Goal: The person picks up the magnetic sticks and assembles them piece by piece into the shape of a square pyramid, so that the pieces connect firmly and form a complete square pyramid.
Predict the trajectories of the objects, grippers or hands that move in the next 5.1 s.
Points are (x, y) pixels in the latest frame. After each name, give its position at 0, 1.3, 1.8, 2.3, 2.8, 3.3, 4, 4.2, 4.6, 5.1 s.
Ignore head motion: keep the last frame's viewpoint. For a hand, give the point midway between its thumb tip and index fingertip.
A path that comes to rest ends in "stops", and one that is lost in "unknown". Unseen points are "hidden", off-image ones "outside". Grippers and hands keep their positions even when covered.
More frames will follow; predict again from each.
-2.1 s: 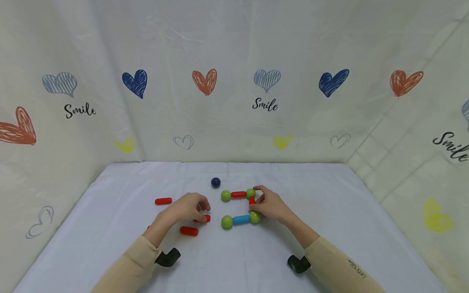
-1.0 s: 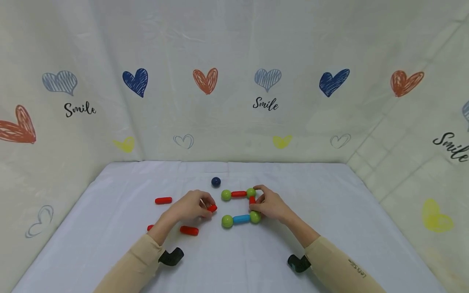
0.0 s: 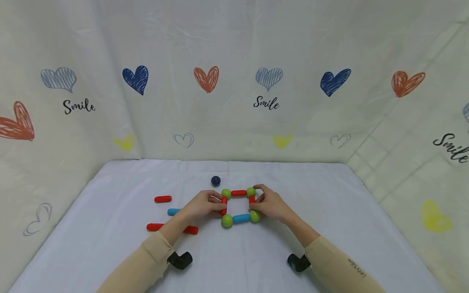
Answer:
red magnetic stick: (190, 230) (190, 230) (190, 230) (190, 230) (190, 230) (190, 230) (193, 228) (195, 225) (201, 212) (209, 199)
left hand: (231, 203) (231, 198) (228, 199) (220, 205) (209, 219) (203, 230) (203, 232) (205, 228) (212, 214) (218, 200)

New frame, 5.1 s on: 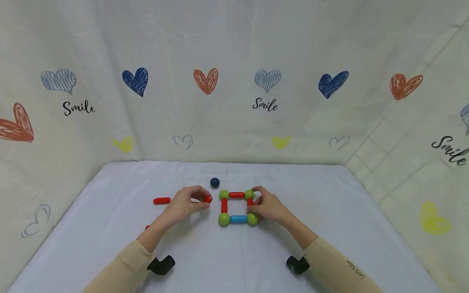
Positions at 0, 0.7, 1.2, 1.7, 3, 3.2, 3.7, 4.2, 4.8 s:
red magnetic stick: (207, 200) (219, 191) (222, 187) (223, 187) (225, 187) (226, 187) (231, 185) (235, 185) (236, 185)
left hand: (216, 202) (226, 190) (230, 185) (231, 185) (216, 199) (211, 204) (197, 209) (191, 214) (188, 217)

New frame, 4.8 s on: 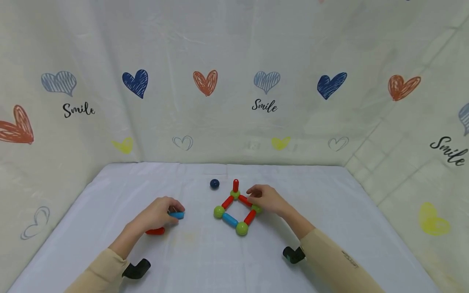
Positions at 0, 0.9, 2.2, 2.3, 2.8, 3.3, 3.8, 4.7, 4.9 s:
red magnetic stick: (228, 203) (230, 204) (234, 203) (235, 203) (235, 202) stops
red magnetic stick: (236, 186) (240, 187) (248, 192) (248, 192) (250, 193) (250, 194) (250, 194) stops
blue magnetic stick: (177, 215) (187, 213) (209, 196) (210, 196) (219, 194) (222, 192) (223, 192) stops
left hand: (187, 218) (197, 214) (217, 196) (219, 196) (226, 193) (230, 191) (231, 190) (219, 201) (216, 207)

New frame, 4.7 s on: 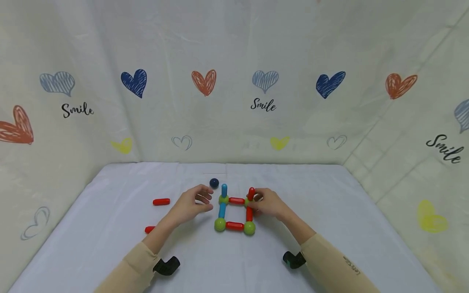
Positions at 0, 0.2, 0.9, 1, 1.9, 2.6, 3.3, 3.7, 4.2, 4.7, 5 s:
red magnetic stick: (237, 200) (238, 201) (241, 200) (241, 200) (246, 203) (246, 203) (245, 203) (245, 205) (244, 209) stops
red magnetic stick: (251, 194) (252, 195) (254, 198) (254, 198) (255, 206) (255, 207) (254, 207) (252, 209) (250, 214) stops
blue magnetic stick: (224, 190) (225, 190) (231, 187) (231, 187) (241, 185) (242, 185) (242, 185) (243, 186) (244, 189) stops
red magnetic stick: (151, 230) (151, 230) (151, 230) (151, 230) (157, 230) (162, 228) (176, 211) (185, 203) (200, 195) (215, 190) (218, 190)
left hand: (218, 200) (216, 206) (197, 217) (191, 217) (166, 234) (171, 231) (184, 212) (194, 203) (207, 194) (222, 189) (224, 188)
right hand: (254, 202) (255, 203) (256, 207) (257, 207) (259, 215) (255, 195) (250, 196) (250, 197) (251, 201) stops

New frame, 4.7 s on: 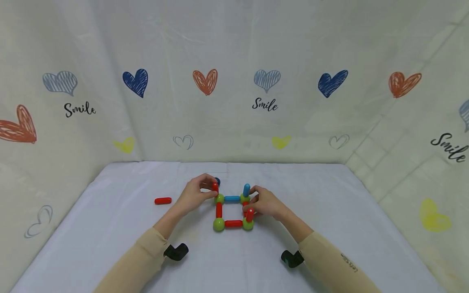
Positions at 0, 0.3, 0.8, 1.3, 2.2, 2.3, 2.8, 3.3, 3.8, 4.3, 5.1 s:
red magnetic stick: (245, 209) (245, 209) (246, 209) (245, 210) (246, 215) (246, 215) (246, 216) (240, 220) (238, 222) stops
red magnetic stick: (249, 216) (249, 216) (249, 216) (249, 215) (240, 220) (239, 221) (239, 221) (228, 218) (225, 219) stops
blue magnetic stick: (246, 190) (247, 190) (247, 191) (247, 190) (253, 197) (254, 198) (253, 198) (254, 206) (252, 210) stops
red magnetic stick: (215, 190) (218, 190) (219, 191) (219, 190) (228, 186) (229, 186) (230, 186) (238, 185) (240, 187) stops
red magnetic stick: (163, 200) (163, 200) (163, 200) (163, 200) (164, 199) (164, 199) (165, 199) (164, 200) (167, 199) (178, 196) (194, 191)
left hand: (223, 188) (225, 188) (227, 189) (223, 189) (190, 190) (189, 190) (177, 198) (173, 203) (177, 202) (187, 198) (202, 192)
right hand: (252, 202) (252, 203) (252, 202) (249, 198) (256, 206) (257, 206) (257, 206) (258, 215) (261, 206) (251, 200) (250, 201)

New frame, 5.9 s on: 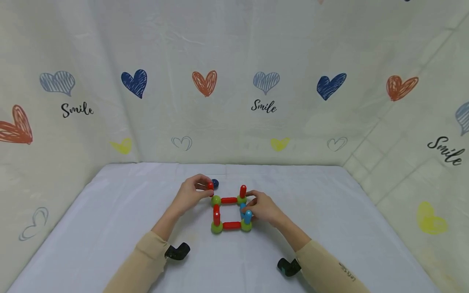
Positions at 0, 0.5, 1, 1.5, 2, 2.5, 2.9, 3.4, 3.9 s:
blue magnetic stick: (248, 217) (247, 217) (247, 217) (247, 217) (246, 218) (244, 215) (241, 213) stops
left hand: (218, 189) (224, 189) (220, 191) (225, 216) (224, 218) (226, 215) (228, 213) (232, 212) (234, 213)
right hand: (249, 204) (249, 204) (253, 205) (255, 216) (252, 217) (249, 215) (246, 213) stops

